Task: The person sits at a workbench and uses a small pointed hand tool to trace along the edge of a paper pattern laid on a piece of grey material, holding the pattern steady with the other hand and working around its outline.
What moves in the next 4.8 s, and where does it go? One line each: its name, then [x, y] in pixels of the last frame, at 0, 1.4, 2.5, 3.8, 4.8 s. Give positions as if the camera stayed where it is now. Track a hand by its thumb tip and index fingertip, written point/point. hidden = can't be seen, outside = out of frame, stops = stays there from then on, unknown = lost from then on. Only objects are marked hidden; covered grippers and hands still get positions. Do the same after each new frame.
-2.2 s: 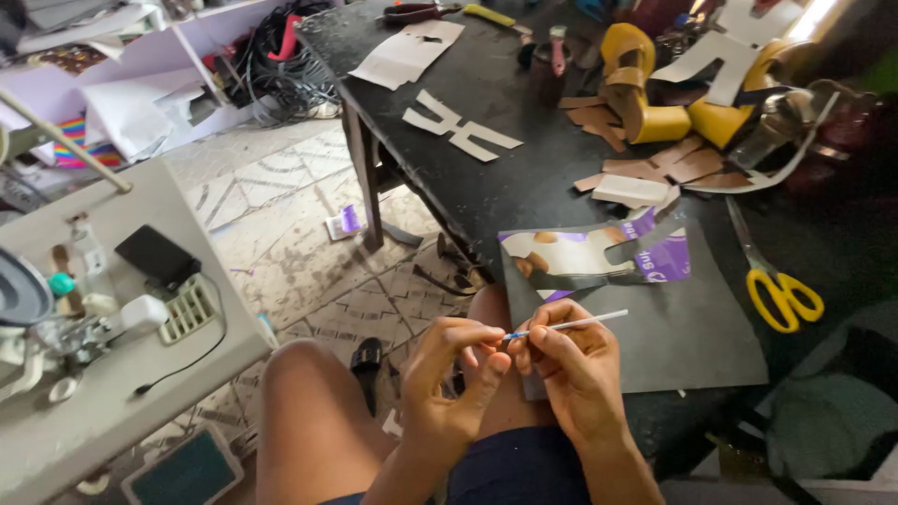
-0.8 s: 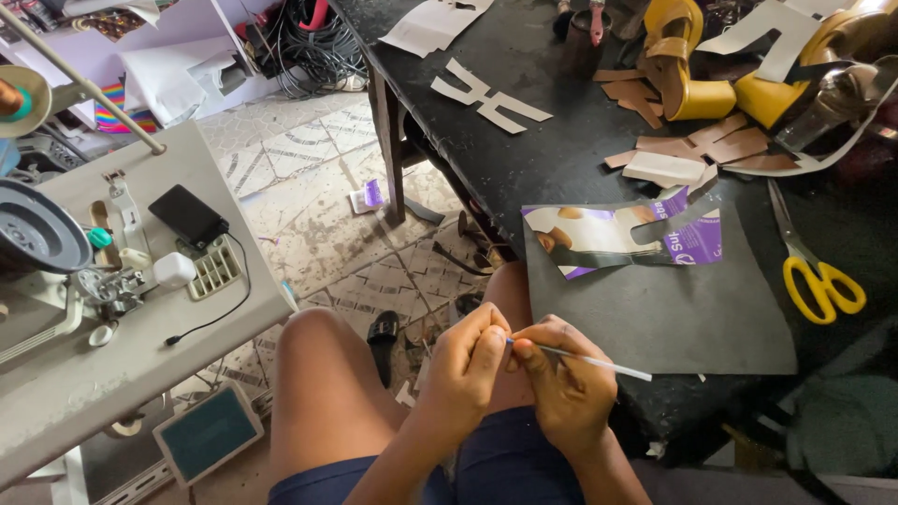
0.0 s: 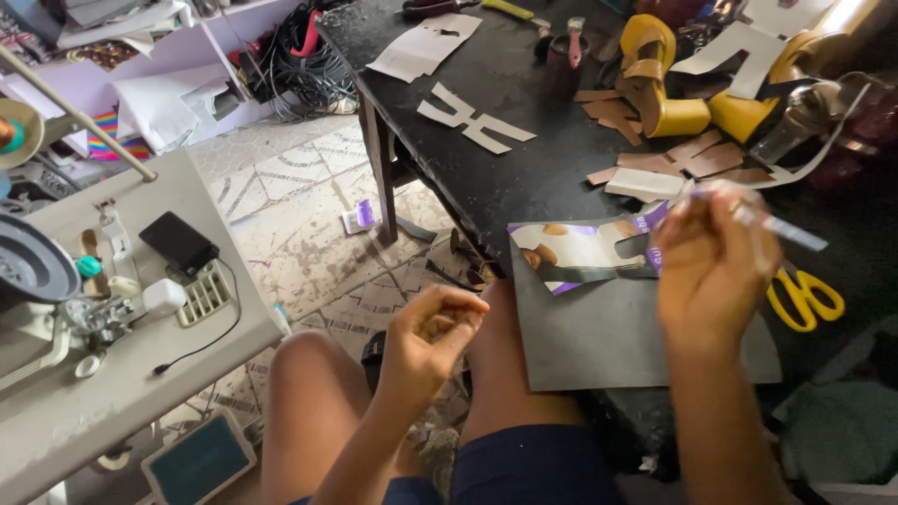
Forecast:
thin pen refill with blue tip: [758, 219] [603, 169] [664, 204] [627, 214] [604, 308]
purple and white paper pattern: [596, 250] [596, 250] [596, 250] [623, 243] [646, 313]
left hand: [473, 321]/[482, 308] [544, 168]/[552, 147] [539, 167]/[546, 150] [546, 306]/[517, 297] [530, 297]/[525, 275]
right hand: [728, 200]/[723, 198] [586, 191]/[592, 193] [665, 176]/[659, 179] [627, 189]/[629, 180] [573, 319]/[587, 272]

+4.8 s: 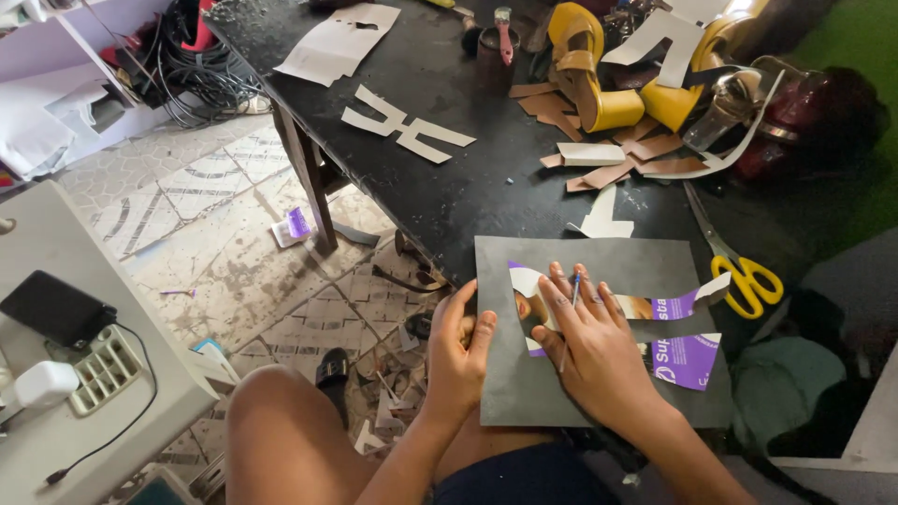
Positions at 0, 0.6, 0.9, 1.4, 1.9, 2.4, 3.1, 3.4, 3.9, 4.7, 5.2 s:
thin pen refill with blue tip: [570, 317] [565, 317] [566, 318] [568, 315] [568, 315] [574, 307] [536, 238] [531, 245] stops
purple and white paper pattern: [615, 323] [618, 317] [623, 316] [623, 316] [623, 316] [623, 316] [578, 260] [572, 249] [559, 239] stops
grey sheet of material: [603, 332] [608, 338] [613, 338] [613, 338] [613, 338] [613, 338] [614, 313] [602, 302] [590, 303] stops
small white paper offcut: [602, 219] [602, 219] [608, 226] [561, 238] [528, 93] stops
left hand: [491, 313]/[483, 288] [529, 249]/[533, 230] [576, 231]/[574, 232] [558, 196]/[558, 201] [463, 121]/[432, 112] [481, 311]/[474, 317] [471, 287]/[463, 301] [480, 259]/[469, 242] [474, 264]/[469, 245] [474, 262]/[469, 245] [489, 268]/[492, 261]
right hand: [538, 332]/[548, 279] [532, 323]/[545, 276] [533, 325]/[545, 274] [535, 327]/[546, 280] [535, 326]/[546, 279] [539, 318]/[548, 271] [500, 279]/[507, 241] [495, 271]/[501, 239] [494, 271]/[489, 244] [492, 271]/[486, 240] [500, 276]/[495, 244]

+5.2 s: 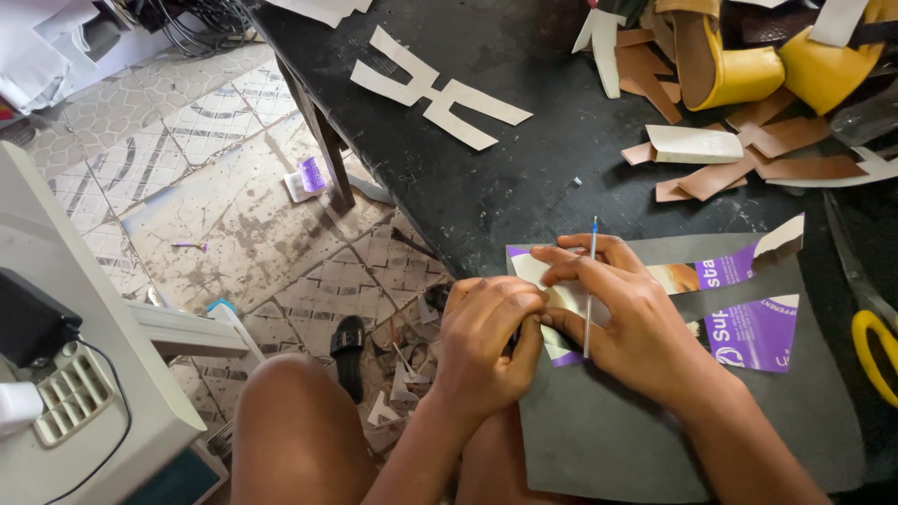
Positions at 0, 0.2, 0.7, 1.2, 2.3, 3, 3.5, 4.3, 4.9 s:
thin pen refill with blue tip: [591, 288] [596, 290] [853, 254] [800, 254] [813, 245] [832, 247] [840, 246] [739, 289] [626, 257]
purple and white paper pattern: [651, 302] [656, 305] [638, 322] [636, 316] [632, 310] [633, 308] [636, 310] [647, 320] [648, 312]
left hand: [535, 311]/[540, 303] [542, 315]/[546, 306] [561, 329]/[562, 300] [569, 331]/[571, 303] stops
right hand: [548, 320]/[545, 278] [548, 319]/[544, 274] [757, 262]/[794, 224] [728, 254]/[757, 244] [751, 243]/[769, 237] [757, 251]/[780, 241] [765, 248]/[782, 238] [809, 280]/[669, 213] [617, 242]/[582, 216]

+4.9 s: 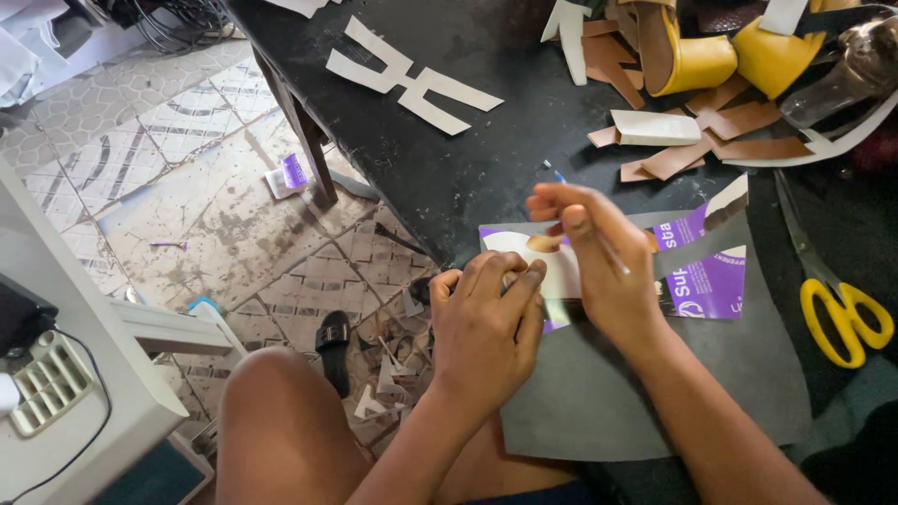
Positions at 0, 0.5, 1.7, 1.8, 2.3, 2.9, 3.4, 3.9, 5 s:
thin pen refill with blue tip: [589, 222] [573, 233] [765, 220] [769, 221] [769, 239] [778, 244] [760, 238] hidden hidden
right hand: [579, 207]/[549, 187] [534, 246]/[536, 228] [691, 237]/[724, 214] [689, 236]/[728, 214] [696, 238]/[724, 217] [719, 232]/[729, 217] [698, 209]/[731, 231] [634, 248]/[744, 235] [700, 223]/[740, 220]

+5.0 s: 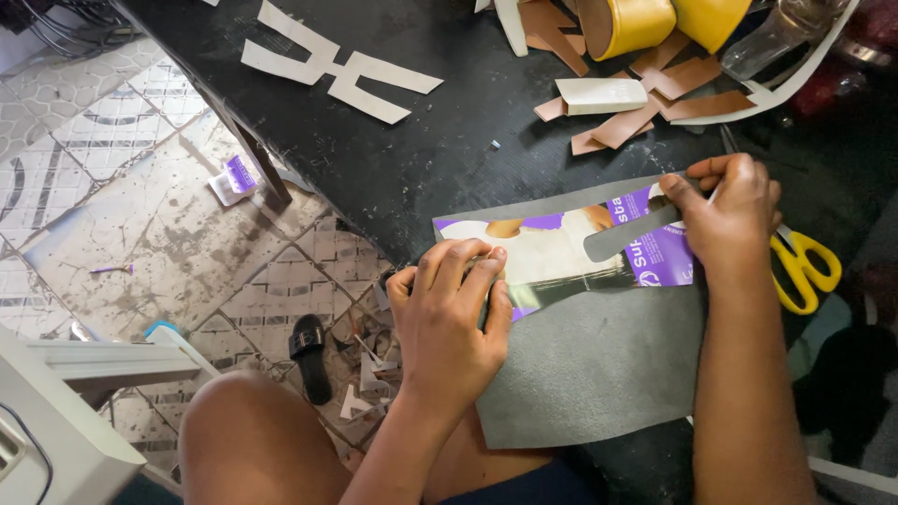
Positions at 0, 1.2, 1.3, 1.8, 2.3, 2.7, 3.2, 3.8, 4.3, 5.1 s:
thin pen refill with blue tip: hidden [730, 182] [731, 181] [735, 182] [815, 121] [499, 160] [500, 171] [485, 167] stops
left hand: [504, 287]/[501, 255] [508, 287]/[499, 260] [508, 288]/[499, 260] [507, 293]/[501, 265] [511, 295]/[504, 265] [501, 289]/[495, 260] [492, 288]/[490, 249] [488, 282]/[489, 265] [488, 279]/[488, 264] [489, 273]/[486, 259]
right hand: [661, 187]/[698, 179] [675, 180]/[706, 179] [674, 180]/[706, 179] [677, 179]/[709, 182] [787, 110]/[748, 89] [461, 181]/[455, 178] [468, 196]/[461, 192] [455, 197]/[457, 195] stops

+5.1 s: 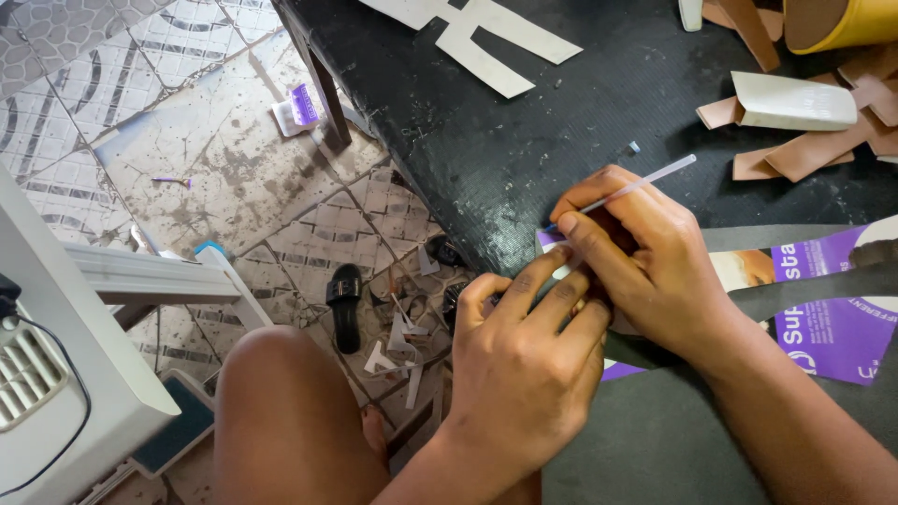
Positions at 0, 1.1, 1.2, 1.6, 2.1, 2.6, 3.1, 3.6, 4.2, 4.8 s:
thin pen refill with blue tip: [620, 192] [624, 197] [625, 204] [645, 207] [648, 214] [664, 213] [671, 206] [683, 199] [679, 204] [716, 207]
left hand: [598, 330]/[597, 311] [589, 339]/[602, 310] [590, 341]/[602, 312] [592, 346]/[612, 298] [593, 345]/[611, 289] [593, 345]/[613, 283] [591, 342]/[615, 280] [594, 343]/[617, 280] stops
right hand: [571, 221]/[572, 218] [589, 220]/[587, 227] [586, 224]/[582, 231] [606, 225]/[597, 233] [610, 230]/[602, 235] [627, 228]/[612, 236] [630, 225]/[617, 229] [643, 223]/[634, 229] [648, 230]/[638, 236] [675, 255]/[663, 264]

